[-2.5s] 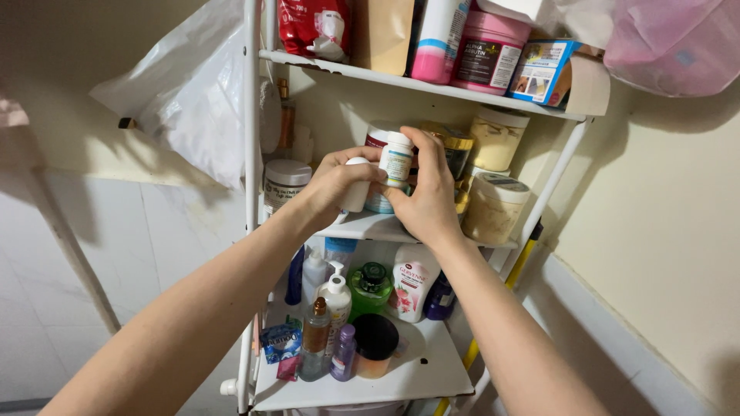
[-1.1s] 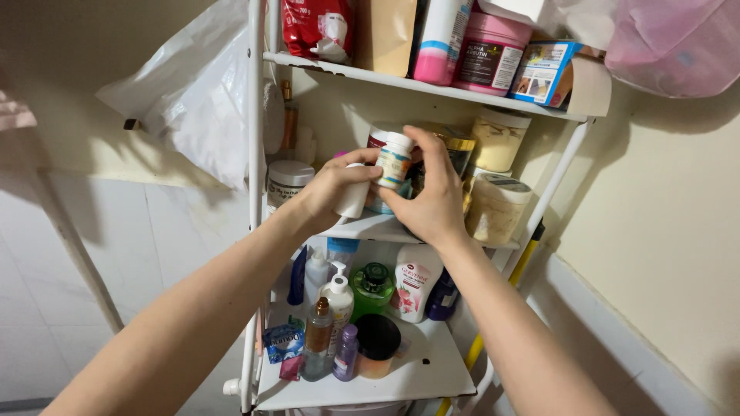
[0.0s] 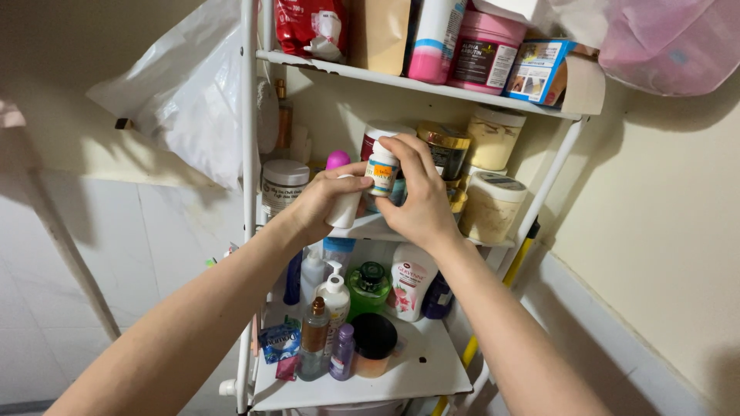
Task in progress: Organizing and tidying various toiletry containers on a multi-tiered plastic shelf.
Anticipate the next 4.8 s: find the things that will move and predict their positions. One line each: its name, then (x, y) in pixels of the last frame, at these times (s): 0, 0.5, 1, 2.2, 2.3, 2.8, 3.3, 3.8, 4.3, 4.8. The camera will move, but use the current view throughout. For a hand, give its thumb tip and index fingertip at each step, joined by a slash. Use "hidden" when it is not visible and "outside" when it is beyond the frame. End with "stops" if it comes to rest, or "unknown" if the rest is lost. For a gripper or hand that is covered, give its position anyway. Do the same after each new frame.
small white pill bottle with orange and teal label: (382, 169) (383, 184) (324, 208) (320, 196) stops
small white roll-on deodorant: (343, 202) (324, 165) hidden hidden hidden hidden hidden hidden hidden hidden
Crystal deodorant with pink cap: (338, 168) (338, 168) (338, 168) (350, 187) (343, 184) stops
left hand: (372, 179)/(382, 164) (351, 152)/(347, 146) (325, 155)/(327, 139) (307, 192)/(299, 175) (304, 191)/(298, 175) (303, 192)/(300, 174) (298, 189)/(298, 172) (301, 198)/(295, 167) (301, 206)/(297, 173) (302, 213)/(296, 178)
right hand: (377, 191)/(381, 139) (368, 207)/(385, 154) (317, 232)/(327, 181) (357, 212)/(358, 182) (376, 204)/(383, 175) (402, 210)/(418, 187) (342, 173)/(349, 144) (310, 162)/(311, 150) (308, 170)/(323, 156) (313, 175)/(325, 166)

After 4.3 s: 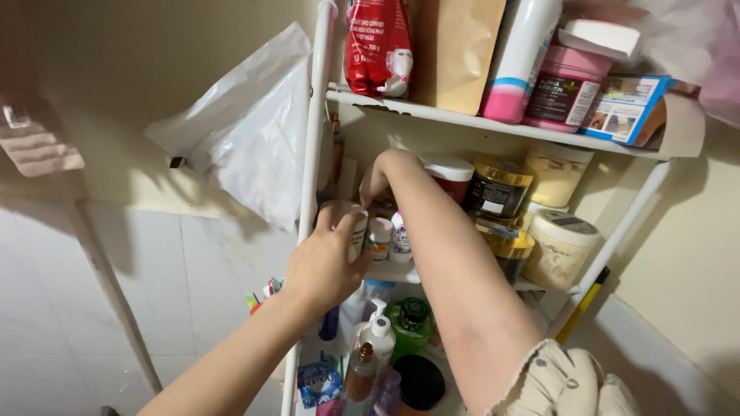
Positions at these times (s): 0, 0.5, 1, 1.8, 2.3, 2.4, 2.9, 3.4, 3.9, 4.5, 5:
small white roll-on deodorant: hidden hidden hidden hidden hidden hidden (465, 219) (517, 183) stops
black jar with gold lid: (376, 211) (382, 205) (373, 169) (515, 236) (509, 230) stops
dark red jar with white lid: (447, 179) (447, 179) (447, 179) (447, 179) (447, 179) (447, 179) (447, 179) (434, 177) (423, 175) (398, 184) (391, 182)
teal jar with black lid: (479, 263) (479, 263) (479, 263) (479, 263) (479, 263) (479, 263) (479, 263) (479, 263) (443, 242) (412, 224) (399, 221)
left hand: (365, 259)/(360, 221) (364, 265)/(358, 226) (375, 264)/(363, 221) (454, 251)/(447, 229) (471, 283)/(462, 266) (476, 277)/(462, 263) (445, 157)/(436, 151) (458, 199)/(470, 177) (464, 186)/(471, 172) (443, 192)/(436, 175) (435, 188)/(429, 171)
right hand: (365, 212)/(377, 194) (369, 217)/(378, 204) (357, 181)/(366, 147) (497, 235)/(520, 194) (508, 234)/(519, 213) (508, 226)/(524, 202) (466, 237)/(465, 186) (512, 177)/(526, 148) (510, 176)/(516, 155) stops

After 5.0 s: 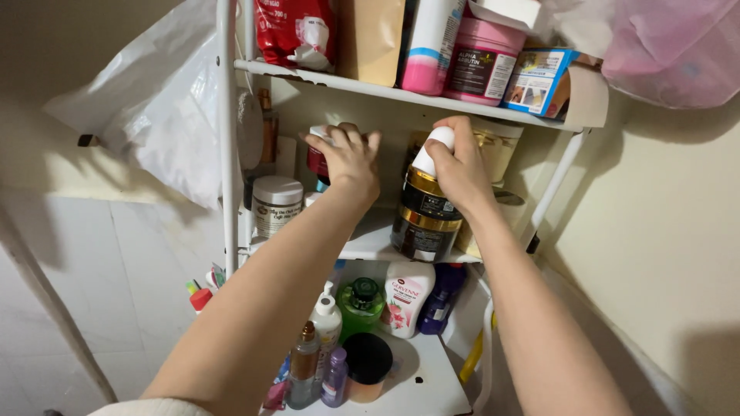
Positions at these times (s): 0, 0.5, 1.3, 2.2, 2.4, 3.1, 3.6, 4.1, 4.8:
small white roll-on deodorant: (434, 150) (433, 148) (428, 143) (463, 204) (451, 200) (429, 199) (429, 212) (409, 215) (396, 228)
black jar with gold lid: (431, 194) (431, 194) (427, 191) (426, 186) (424, 181) (387, 174) stops
black jar with gold lid: (424, 233) (424, 233) (425, 232) (430, 216) (426, 211) (386, 208) stops
left hand: (366, 158)/(361, 142) (365, 152)/(362, 134) (388, 174)/(388, 132) (397, 228)/(418, 166) (419, 224)/(408, 162) (396, 255)/(405, 206) (415, 266)/(397, 207) (403, 268)/(393, 226) (205, 189)/(206, 191)
right hand: (425, 143)/(433, 126) (424, 143)/(431, 125) (418, 137)/(425, 124) (481, 182)/(470, 174) (457, 180)/(456, 166) (423, 184)/(427, 162) (417, 204)/(423, 175) (402, 220)/(392, 211) (387, 219)/(381, 218)

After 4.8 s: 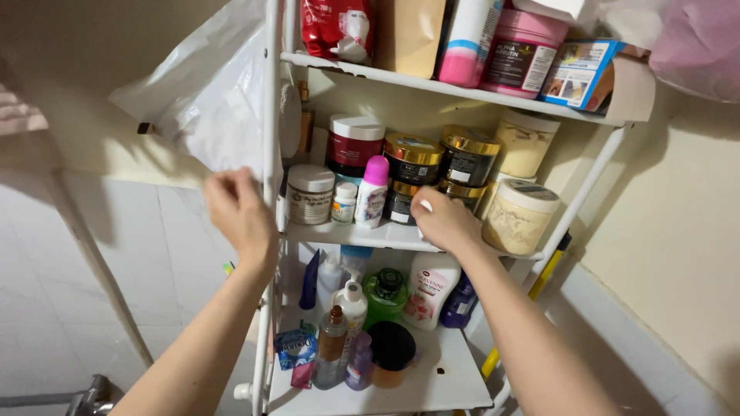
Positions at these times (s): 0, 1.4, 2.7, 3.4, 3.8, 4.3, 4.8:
small white roll-on deodorant: (424, 216) (400, 176) (402, 219) (400, 214) stops
left hand: (247, 173)/(248, 175) (346, 218)/(333, 204) (390, 180)/(383, 153) (391, 177)/(389, 158) stops
right hand: (416, 207)/(410, 206) (392, 167)/(414, 146) (411, 220)/(402, 199) (416, 219)/(407, 204) (419, 228)/(409, 192) (404, 228)/(417, 201) (405, 228)/(416, 205)

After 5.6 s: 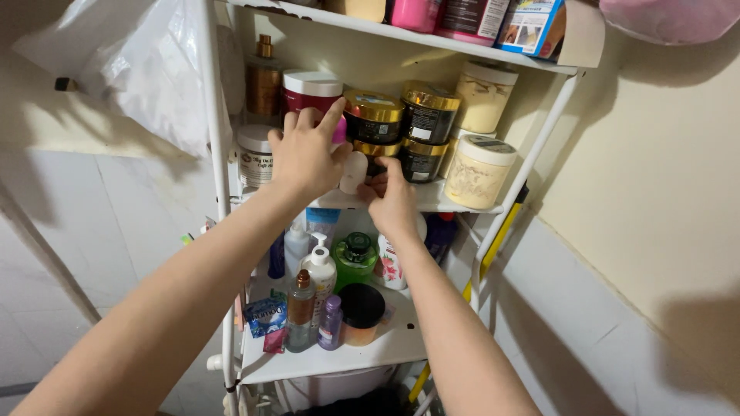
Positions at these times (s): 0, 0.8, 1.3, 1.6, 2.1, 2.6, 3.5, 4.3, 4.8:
clear bottle with white cap and printed label: (296, 246) (313, 268) (322, 279) (297, 277) (283, 271) (270, 279) (279, 276) (273, 283) (276, 272)
left hand: (346, 147)/(341, 104) (340, 256)/(330, 232) (325, 263)/(312, 248) (309, 250)/(294, 242) (292, 235)/(281, 232) (282, 241)/(270, 228) (291, 239)/(284, 232) (293, 238)/(284, 231) (346, 230)/(339, 225)

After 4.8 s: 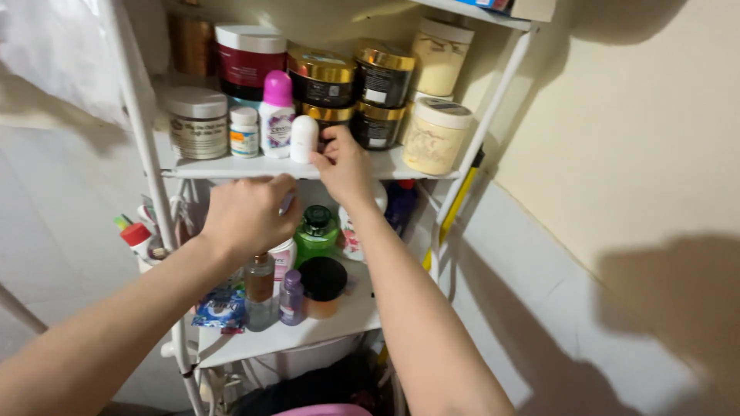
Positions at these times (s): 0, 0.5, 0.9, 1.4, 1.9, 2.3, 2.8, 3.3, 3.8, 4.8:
left hand: (291, 202)/(284, 197) (317, 145)/(332, 102) (314, 142)/(321, 116) (317, 146)/(309, 110) (302, 143)/(309, 113) (307, 138)/(303, 117) (341, 267)/(347, 254) (347, 281)/(344, 269) (363, 239)/(353, 229) (278, 172)/(266, 172)
right hand: (310, 160)/(322, 138) (326, 159)/(325, 130) (324, 162)/(323, 130) (333, 148)/(331, 127) (308, 137)/(317, 101) (313, 151)/(315, 121) (338, 153)/(335, 133) (340, 156)/(333, 140) (339, 161)/(335, 147) (331, 163)/(330, 142)

